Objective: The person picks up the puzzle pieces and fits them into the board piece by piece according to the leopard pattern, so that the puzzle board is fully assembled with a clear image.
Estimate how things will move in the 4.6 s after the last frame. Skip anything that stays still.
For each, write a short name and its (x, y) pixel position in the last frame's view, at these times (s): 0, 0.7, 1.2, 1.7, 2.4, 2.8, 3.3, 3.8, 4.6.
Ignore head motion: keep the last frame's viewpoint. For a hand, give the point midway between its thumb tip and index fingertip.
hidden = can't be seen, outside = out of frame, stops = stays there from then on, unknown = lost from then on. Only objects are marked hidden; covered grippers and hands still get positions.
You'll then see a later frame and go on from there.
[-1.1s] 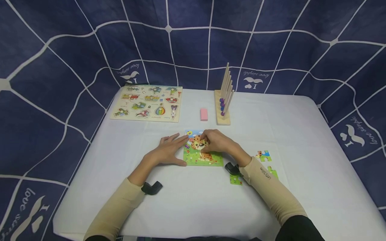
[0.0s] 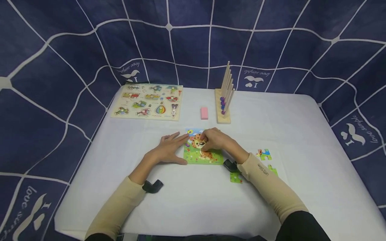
right hand: (199, 146) (201, 146) (224, 143) (252, 146) (263, 156) (264, 157) stops

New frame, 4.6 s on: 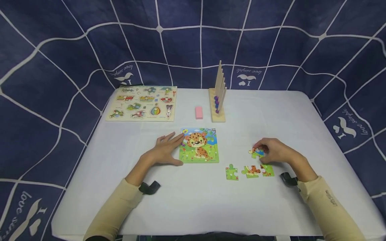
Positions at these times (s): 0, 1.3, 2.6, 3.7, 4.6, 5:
blue and green puzzle piece: (258, 153) (213, 144) (209, 143) stops
right hand: (258, 157) (214, 146) (203, 146) (207, 143) (222, 158) (228, 171)

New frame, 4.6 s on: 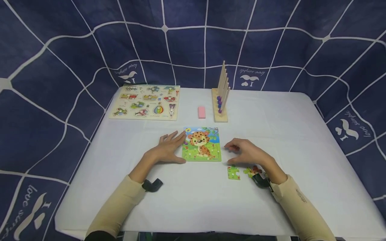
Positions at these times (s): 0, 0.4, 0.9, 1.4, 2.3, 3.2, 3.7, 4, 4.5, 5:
green grass corner puzzle piece: (233, 173) (233, 172) (234, 172) (233, 172) (225, 163) (197, 153) (191, 151) stops
right hand: (225, 157) (230, 171) (232, 176) (233, 176) (223, 165) (196, 154) (189, 153) stops

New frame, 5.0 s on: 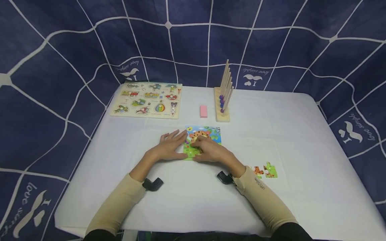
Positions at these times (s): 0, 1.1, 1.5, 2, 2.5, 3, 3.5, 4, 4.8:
leopard body puzzle piece: (258, 171) (258, 171) (258, 171) (258, 171) (258, 171) (256, 171) (256, 170) (252, 167) (222, 152)
right hand: (189, 153) (191, 152) (200, 148) (227, 151) (243, 168) (250, 174) (252, 176) (248, 171) (216, 156)

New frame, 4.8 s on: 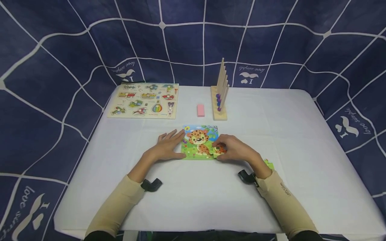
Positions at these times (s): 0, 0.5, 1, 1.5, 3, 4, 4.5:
leopard body puzzle piece: (218, 151) (202, 148) (201, 149) stops
right hand: (214, 155) (197, 153) (195, 153) (194, 152) (195, 153) (234, 153) (255, 164)

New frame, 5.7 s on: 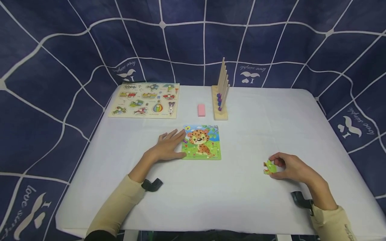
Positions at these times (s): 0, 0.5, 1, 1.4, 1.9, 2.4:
green leopard tail puzzle piece: (270, 167) (250, 157) (219, 149) (214, 149) stops
right hand: (271, 172) (250, 159) (220, 152) (212, 152) stops

